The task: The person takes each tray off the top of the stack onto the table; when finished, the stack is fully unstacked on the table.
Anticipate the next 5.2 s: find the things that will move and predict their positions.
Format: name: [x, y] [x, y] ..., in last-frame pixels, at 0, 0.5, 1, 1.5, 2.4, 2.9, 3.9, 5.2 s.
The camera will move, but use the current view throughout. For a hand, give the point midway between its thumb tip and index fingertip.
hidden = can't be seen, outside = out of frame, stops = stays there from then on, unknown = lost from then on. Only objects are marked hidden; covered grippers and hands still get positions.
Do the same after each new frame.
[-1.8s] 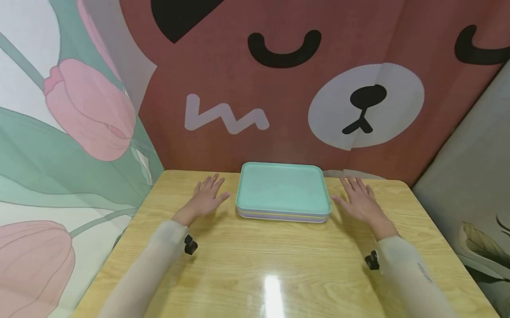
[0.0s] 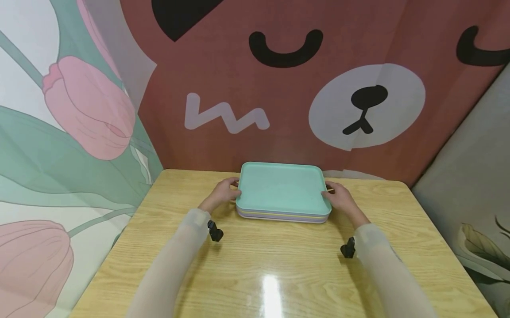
mint green tray: [283, 188] [283, 188] [284, 188] [286, 194] [292, 210] [293, 216] [291, 245] [285, 260]
right hand: [326, 186] [326, 186] [328, 185] [331, 190] [341, 206] [343, 213] [345, 241] [337, 259]

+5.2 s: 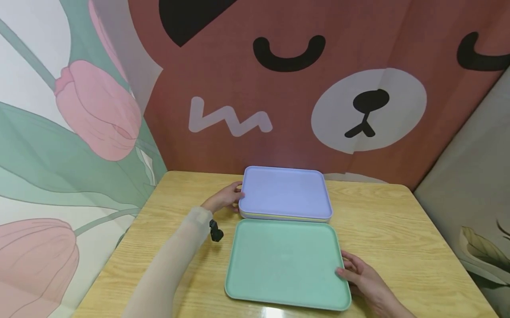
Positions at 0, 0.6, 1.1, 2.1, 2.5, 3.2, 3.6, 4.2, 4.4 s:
periwinkle blue tray: [285, 193] [285, 193] [285, 193] [285, 193] [285, 193] [295, 199] [295, 197] stops
right hand: [339, 261] [345, 259] [340, 234] [335, 191] [330, 190] stops

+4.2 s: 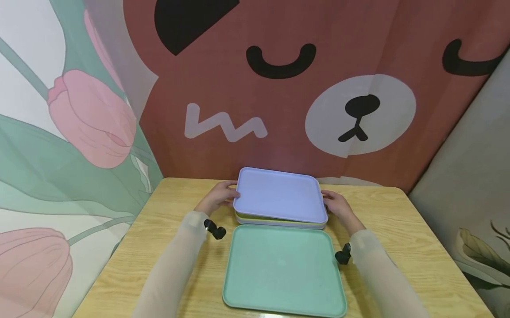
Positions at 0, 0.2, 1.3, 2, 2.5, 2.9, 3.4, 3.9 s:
periwinkle blue tray: [280, 194] [280, 193] [263, 192] [245, 191] [232, 191] [223, 190] [209, 187] [197, 190]
left hand: [242, 188] [241, 186] [225, 186] [206, 186] [193, 187] [183, 185] [169, 184] [156, 185]

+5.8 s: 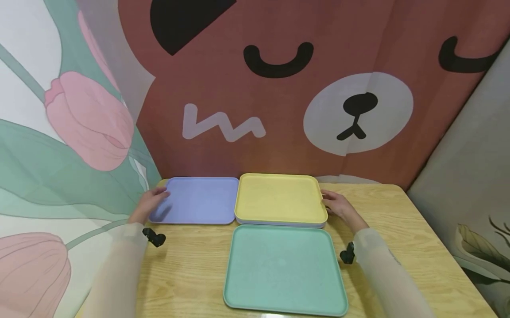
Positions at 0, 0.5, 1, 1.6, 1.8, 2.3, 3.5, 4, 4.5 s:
left hand: [169, 191] [194, 188] [207, 188] [220, 190] [222, 191] [229, 192] [242, 194] stops

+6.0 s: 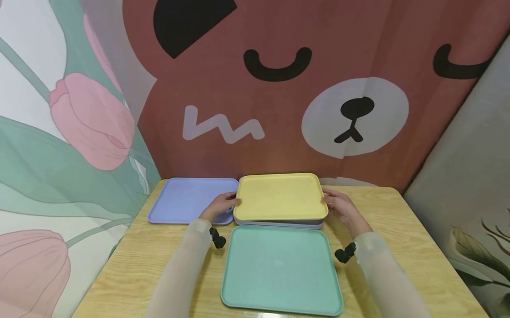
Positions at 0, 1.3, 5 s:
yellow tray: [280, 197] [311, 196] hidden
right hand: [324, 193] [358, 195] unknown

